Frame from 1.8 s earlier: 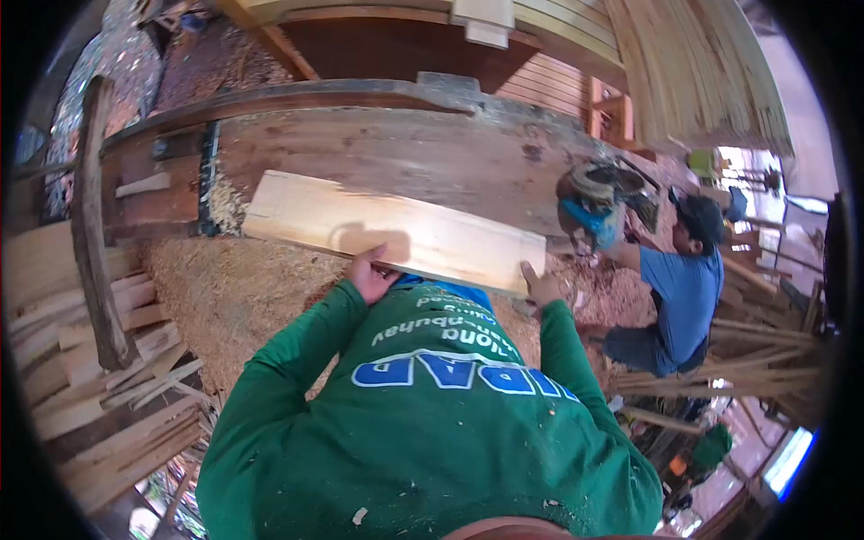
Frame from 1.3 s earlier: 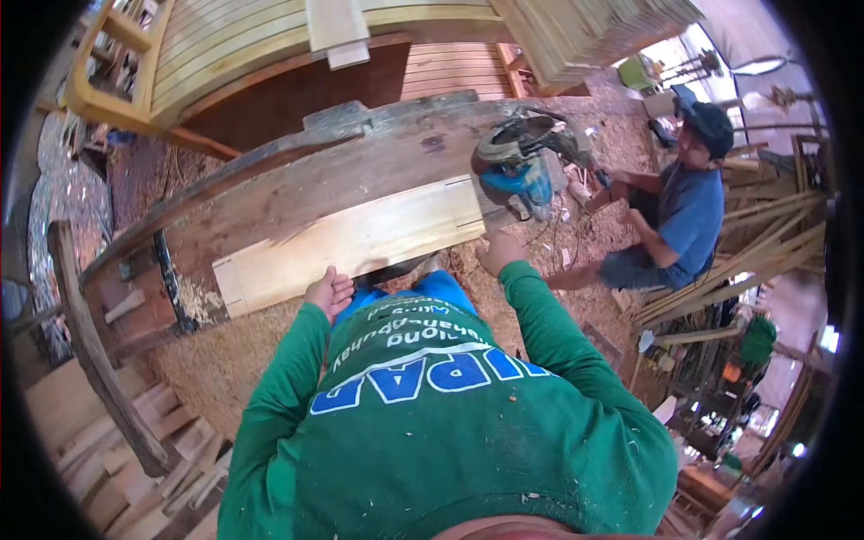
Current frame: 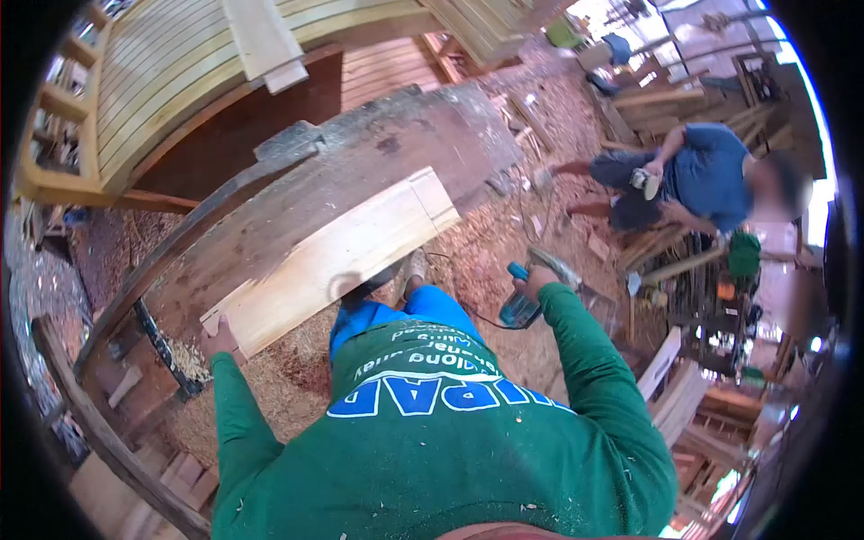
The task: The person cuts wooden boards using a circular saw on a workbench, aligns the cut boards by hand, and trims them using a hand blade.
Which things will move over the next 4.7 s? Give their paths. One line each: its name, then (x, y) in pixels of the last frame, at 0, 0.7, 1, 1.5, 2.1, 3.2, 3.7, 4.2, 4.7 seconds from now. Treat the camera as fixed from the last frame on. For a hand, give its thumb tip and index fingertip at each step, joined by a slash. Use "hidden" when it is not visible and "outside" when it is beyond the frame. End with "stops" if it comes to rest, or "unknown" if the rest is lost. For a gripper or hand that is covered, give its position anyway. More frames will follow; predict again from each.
pale wooden board: (332, 259) (364, 197) (397, 200) (395, 207) (394, 207) (406, 196) (395, 201) stops
teal circular saw: (536, 288) (537, 358) (549, 292) (517, 228) (502, 213) (527, 199) (514, 203) (504, 208) (498, 211)
left hand: (221, 316)/(214, 320) (252, 243)/(229, 252) (377, 182)/(362, 181) stops
right hand: (513, 282)/(529, 278) (534, 352)/(535, 356) (557, 302)/(551, 300) (532, 236)/(528, 247) (526, 223)/(516, 232) (521, 224)/(514, 222) (515, 226)/(515, 219) stops

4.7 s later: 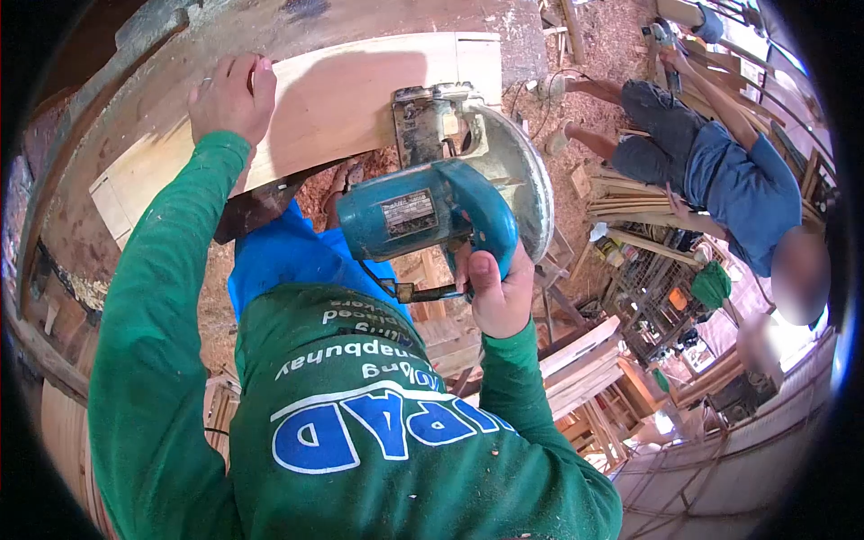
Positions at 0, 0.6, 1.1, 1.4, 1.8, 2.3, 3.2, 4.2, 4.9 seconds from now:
teal circular saw: (452, 196) (450, 191) (450, 188) (449, 187) (450, 188) (447, 185) (448, 181) (450, 177) (448, 170)
left hand: (264, 65)/(253, 62) (264, 67)/(254, 65) (265, 68)/(254, 66) (265, 67)/(253, 66) (265, 67)/(254, 66) (263, 66)/(253, 66) (263, 68)/(253, 69) (265, 77)/(254, 76) (265, 81)/(254, 80)

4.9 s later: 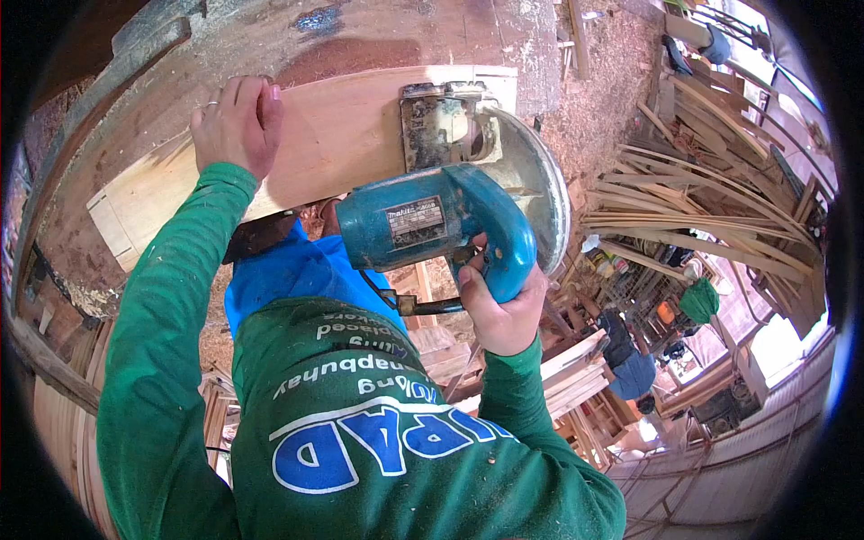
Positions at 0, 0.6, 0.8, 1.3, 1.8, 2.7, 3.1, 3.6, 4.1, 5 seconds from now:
pale wooden board: (297, 143) (298, 148) (298, 150) (300, 153) (301, 159) (304, 165) (305, 166) (305, 167) (305, 170) (285, 164)
teal circular saw: (459, 200) (459, 194) (461, 191) (463, 189) (464, 180) (466, 170) (465, 162) (464, 154) (465, 153) (449, 91)
left hand: (274, 92)/(262, 89) (271, 95)/(261, 95) (275, 99)/(261, 99) (275, 102)/(262, 102) (277, 106)/(264, 105) (280, 119)/(268, 117) (280, 121)/(268, 122) (281, 123)/(270, 124) (282, 127)/(270, 126) (277, 111)/(268, 105)
right hand: (467, 273)/(477, 243) (470, 269)/(479, 237) (471, 269)/(479, 237) (473, 267)/(483, 232) (475, 262)/(484, 225) (479, 251)/(488, 215) (480, 244)/(488, 207) (479, 240)/(487, 200) (478, 242)/(489, 193) (468, 135)/(480, 87)

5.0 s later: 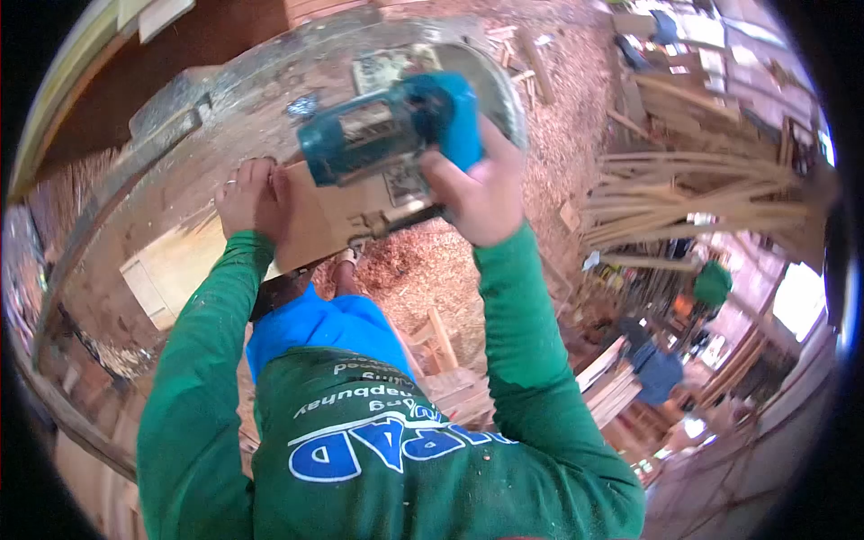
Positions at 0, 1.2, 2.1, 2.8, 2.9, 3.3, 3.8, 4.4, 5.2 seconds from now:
pale wooden board: (292, 219) (381, 193) (339, 210) (360, 273) (363, 270) (366, 274) (341, 236) (286, 236) (271, 198)
teal circular saw: (412, 131) (493, 386) (499, 392) (505, 402) (508, 405) (511, 397) (511, 391) stops
left hand: (280, 172)/(271, 169) (483, 115)/(462, 84) (436, 206)/(455, 172) (407, 286)/(434, 254) (392, 271)/(426, 231) (410, 263)/(443, 219) (389, 217)/(427, 166) (277, 263)/(271, 201) (255, 219)/(253, 155)
right hand: (432, 162)/(435, 123) (490, 404)/(496, 390) (492, 408)/(505, 387) (496, 411)/(507, 390) (498, 415)/(507, 394) (496, 408)/(496, 393) (493, 403)/(495, 390) (494, 399)/(496, 383) (488, 402)/(486, 389)

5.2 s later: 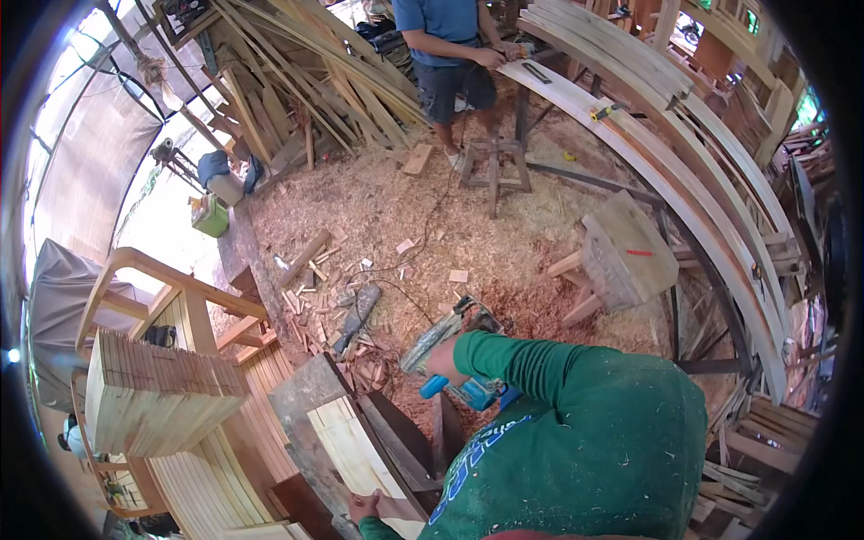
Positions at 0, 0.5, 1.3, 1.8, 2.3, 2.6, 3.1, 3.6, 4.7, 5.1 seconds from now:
teal circular saw: (452, 354) (444, 358) (363, 443) (348, 460) stops
left hand: (380, 493)/(354, 490) (380, 492)/(355, 493) (345, 496)/(354, 498) stops
right hand: (457, 378)/(445, 381) (450, 384)/(438, 387) (377, 443)/(366, 436) (340, 455)/(361, 450) (335, 459)/(354, 449) (338, 461)/(355, 450) (336, 461)/(352, 450) stops

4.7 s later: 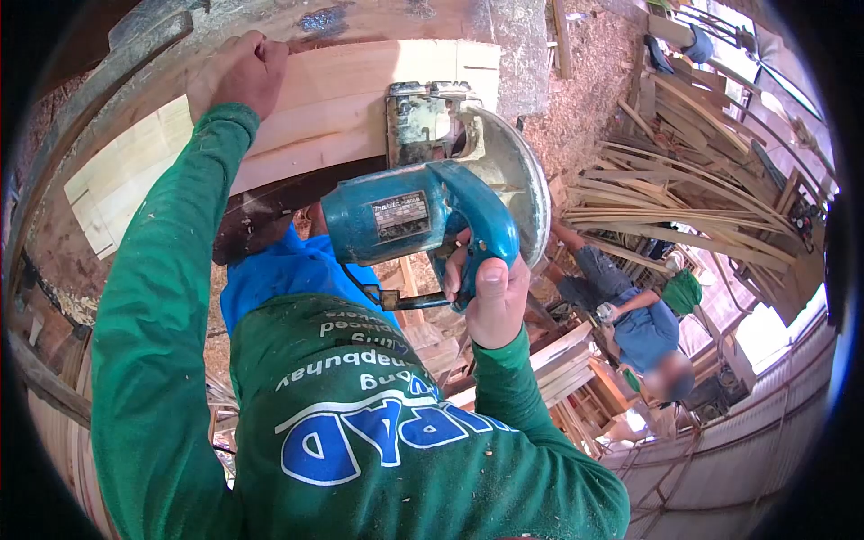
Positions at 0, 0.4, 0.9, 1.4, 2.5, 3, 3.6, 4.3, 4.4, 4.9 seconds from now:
pale wooden board: (285, 119) (285, 121) (284, 122) (283, 126) (280, 138) (280, 139) (283, 137) (280, 144) stops
teal circular saw: (443, 194) (443, 194) (444, 192) (444, 185) (441, 177) (442, 167) (443, 156) (442, 144) (442, 142) (439, 135)
left hand: (275, 42)/(261, 51) (274, 44)/(259, 56) (273, 48)/(259, 51) (273, 51)/(262, 61) (268, 60)/(258, 66) (269, 61)/(255, 67) (269, 67)/(257, 74) (268, 71)/(258, 78) stops
right hand: (499, 269)/(462, 234) (500, 267)/(462, 234) (468, 250)/(464, 235) (451, 250)/(462, 226) (451, 254)/(460, 223) (455, 241)/(465, 213) (458, 234)/(469, 196) (457, 228)/(466, 190) (458, 227)/(466, 190) (454, 214)/(467, 186)

